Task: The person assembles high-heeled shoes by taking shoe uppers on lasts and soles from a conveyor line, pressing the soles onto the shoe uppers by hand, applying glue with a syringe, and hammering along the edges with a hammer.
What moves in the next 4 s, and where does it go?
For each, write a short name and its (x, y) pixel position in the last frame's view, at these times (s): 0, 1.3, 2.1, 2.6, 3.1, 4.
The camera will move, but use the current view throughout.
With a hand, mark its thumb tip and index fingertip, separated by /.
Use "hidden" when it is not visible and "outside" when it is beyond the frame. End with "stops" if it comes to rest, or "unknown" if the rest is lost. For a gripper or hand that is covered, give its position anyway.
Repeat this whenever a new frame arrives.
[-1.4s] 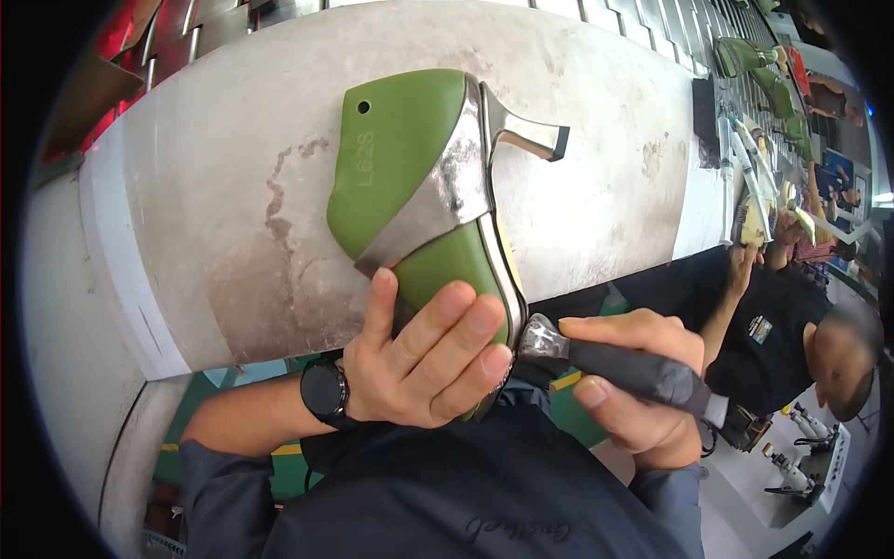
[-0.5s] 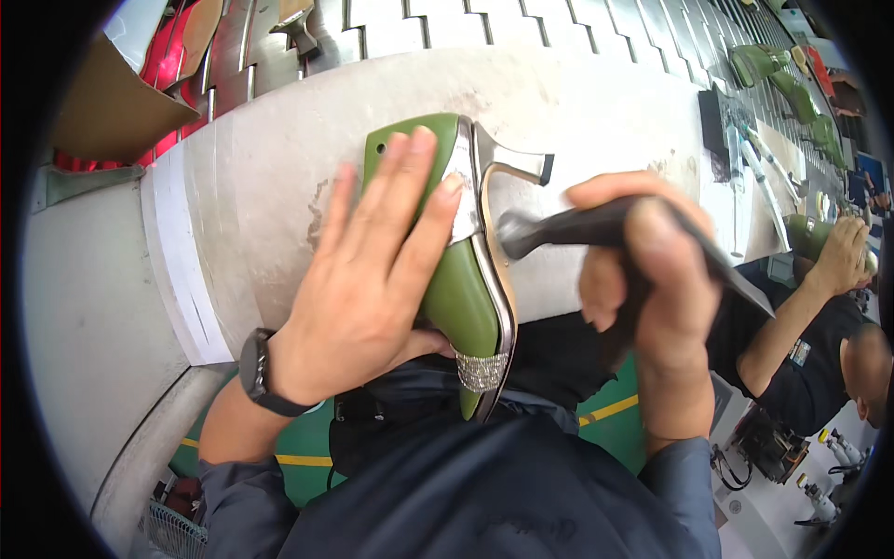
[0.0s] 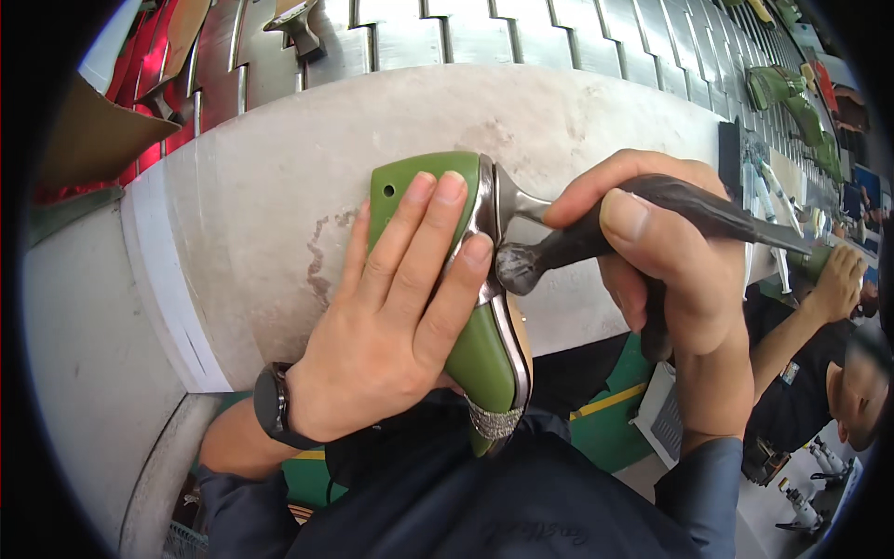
green last with silver sandal and attached heel: (468, 286) (464, 305) (464, 301) (477, 344) (454, 318) (467, 333)
shoemaker's hammer: (657, 217) (651, 410) (638, 445) (642, 245) stops
glue syringe: (773, 189) (773, 189) (773, 189) (773, 189) (773, 189) (542, 471)
left hand: (458, 315)/(488, 225) (501, 367)/(547, 324) (493, 367)/(549, 328) (485, 406)/(543, 352) (463, 185)/(459, 173) (488, 208)/(477, 189)
right hand: (608, 209)/(565, 219) (623, 407)/(602, 371) (593, 453)/(578, 422) (716, 337)/(758, 324) (773, 234)/(754, 202) (547, 535)/(544, 450)

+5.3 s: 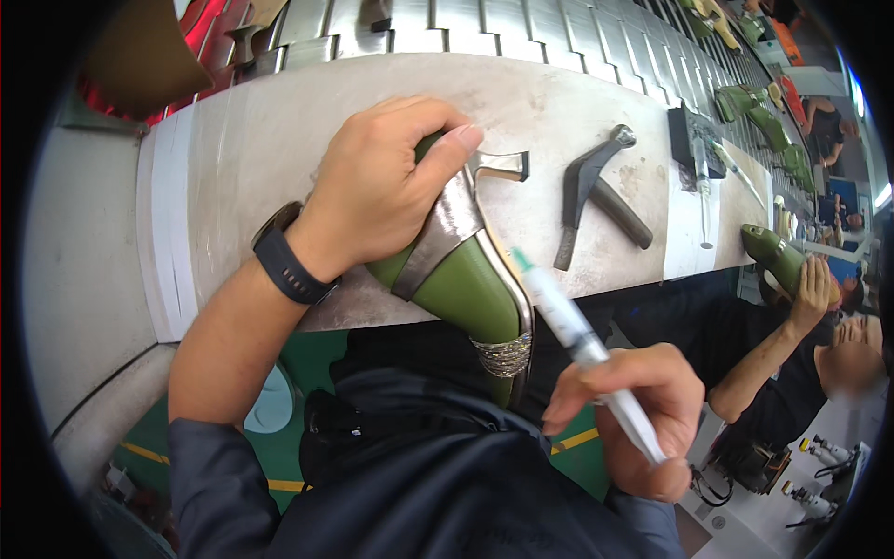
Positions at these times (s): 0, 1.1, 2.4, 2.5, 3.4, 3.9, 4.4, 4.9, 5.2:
green last with silver sandal and attached heel: (458, 259) (411, 311) (383, 237) (352, 202) (103, 259) stops
glue syringe: (580, 342) (744, 197) stops
tan sole with heel: (374, 14) (374, 14) (374, 14) (374, 14) (374, 14) outside (586, 24) (582, 25) (609, 40)
left hand: (465, 130)/(457, 129) (227, 232)/(439, 187) (380, 444)/(377, 225) (379, 330)/(337, 207) unknown
right hand: (659, 474)/(588, 360) (487, 432)/(552, 320) (413, 365)/(479, 287) (378, 354)/(402, 277) (598, 157)/(589, 124) (544, 69)/(536, 46) (589, 65)/(576, 49) (576, 77)/(575, 55) (580, 66)/(600, 48)

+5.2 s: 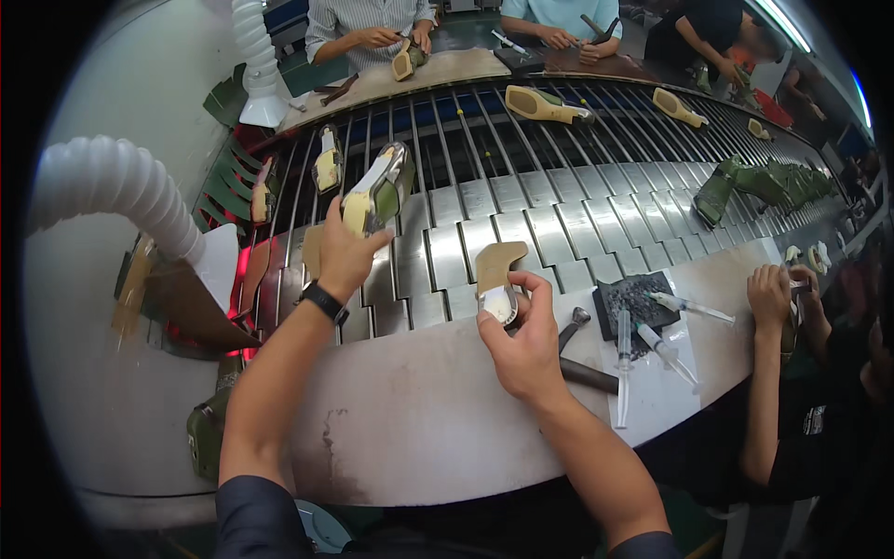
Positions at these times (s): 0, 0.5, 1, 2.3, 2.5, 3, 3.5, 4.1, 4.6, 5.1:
tan sole with heel: (497, 279) (454, 363) (445, 376) (501, 446) (444, 435) (481, 409) (510, 401) (461, 431) stops
green last with silver sandal upper: (377, 191) (344, 419) (337, 417) (357, 517) (358, 515) (390, 473) (407, 469) (340, 469) (332, 465) (339, 468)
left hand: (390, 230)/(342, 194) (328, 468)/(283, 423) (306, 454)/(291, 432) (329, 444)/(359, 406) (335, 444)/(375, 402) (342, 420)/(387, 370) (413, 495)/(409, 399) (390, 478)/(392, 432) (396, 477)/(392, 435) (397, 473)/(397, 433)
right hand: (484, 311)/(510, 274) (432, 421)/(445, 400) (457, 380)/(479, 417) (481, 471)/(473, 453) (426, 459)/(418, 419) (450, 424)/(449, 385) (492, 415)/(480, 381) (496, 395)/(510, 357) (412, 462)/(390, 457) (418, 460)/(400, 461)

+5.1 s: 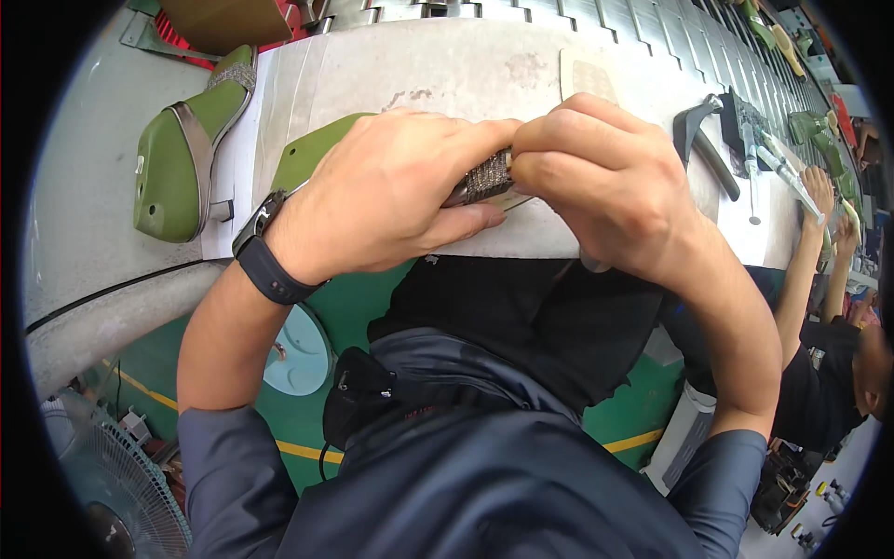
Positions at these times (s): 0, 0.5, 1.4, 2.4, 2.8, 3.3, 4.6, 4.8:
tan sole with heel: (590, 84) (590, 84) (590, 84) (590, 84) (590, 84) (590, 84) (627, 107) (613, 117)
green last with silver sandal upper: (405, 168) (403, 171) (421, 172) (434, 168) (434, 171) (437, 173) (488, 130) (443, 61)
left hand: (482, 208)/(513, 132) (479, 210)/(523, 134) (473, 197)/(520, 135) (484, 176)/(511, 135) (469, 190)/(505, 134) (469, 190)/(508, 134) (526, 128)/(497, 72) outside
right hand: (543, 179)/(533, 166) (540, 192)/(523, 172) (513, 196)/(524, 190) (490, 252)/(518, 188) (492, 249)/(510, 187) (510, 244)/(507, 182) (616, 138)/(605, 163) (613, 172)/(626, 167)

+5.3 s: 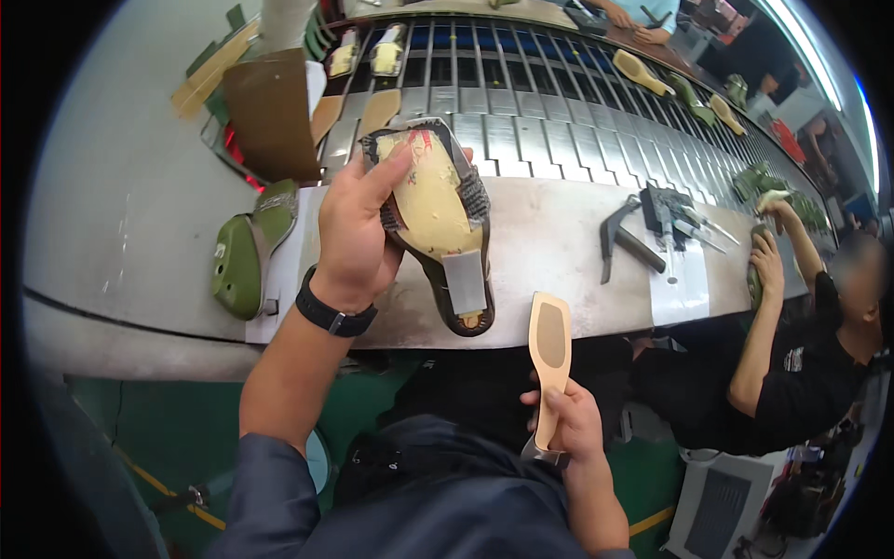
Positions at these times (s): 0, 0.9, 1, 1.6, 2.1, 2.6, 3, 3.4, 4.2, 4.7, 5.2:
tan sole with heel: (549, 366) (511, 300) (508, 302) (501, 302) (488, 306) (463, 333) (523, 249) (544, 247) (393, 317) (383, 306) (385, 285)
green last with silver sandal upper: (437, 224) (445, 249) (442, 251) (437, 256) (446, 281) (427, 245) (465, 251) (479, 262) (433, 287) (423, 274) (426, 263)
left hand: (398, 145)/(435, 135) (460, 253)/(517, 192) (496, 286)/(519, 197) (496, 300)/(518, 201) (440, 209)/(513, 216) (485, 226)/(462, 230) (461, 127)/(513, 139) (505, 148)/(540, 135) (362, 214)/(389, 223) (381, 226)/(363, 212) (378, 196)/(349, 185)
right hand: (560, 383)/(546, 369) (523, 316)/(488, 332) (522, 319)/(484, 333) (515, 318)/(479, 326) (498, 320)/(471, 343) (456, 336)/(444, 359) (548, 234)/(504, 246) (564, 239)/(527, 241) (415, 348)/(425, 342) (419, 327)/(440, 327) (428, 321)/(448, 319)

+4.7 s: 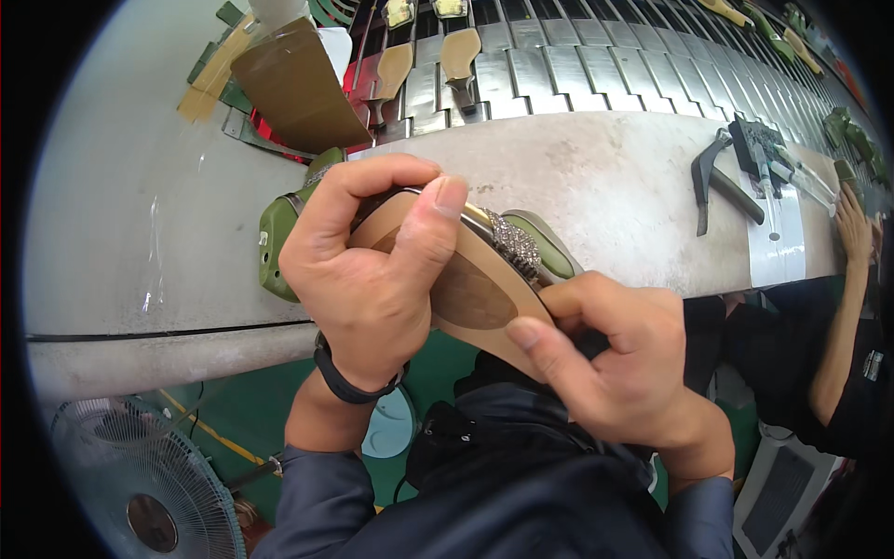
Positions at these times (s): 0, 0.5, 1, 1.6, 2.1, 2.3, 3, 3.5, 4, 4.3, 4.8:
tan sole with heel: (468, 293) (471, 262) (477, 251) (647, 299) (601, 299) (602, 297) (578, 289) (624, 256) (629, 266) stops
green last with silver sandal upper: (520, 249) (521, 230) (527, 219) (645, 260) (568, 272) (571, 258) (557, 276) (587, 256) (594, 263) stops
left hand: (456, 188)/(427, 172) (445, 148)/(404, 139) (453, 127)/(415, 120) (490, 184)/(573, 210) (530, 134)/(604, 193) (507, 159)/(600, 195) (540, 182)/(601, 201) (624, 109)/(624, 141) (619, 106)/(632, 149) (622, 105)/(630, 149) (622, 100)/(623, 140)
right hand: (516, 317)/(543, 315) (526, 303)/(551, 299) (537, 275)/(558, 275) (741, 290)/(721, 261) (608, 263)/(605, 199) (617, 288)/(613, 254) (596, 258)/(595, 231) (623, 193)/(624, 175) (598, 190)/(609, 193) (608, 205)/(629, 228) (603, 212)/(642, 237)

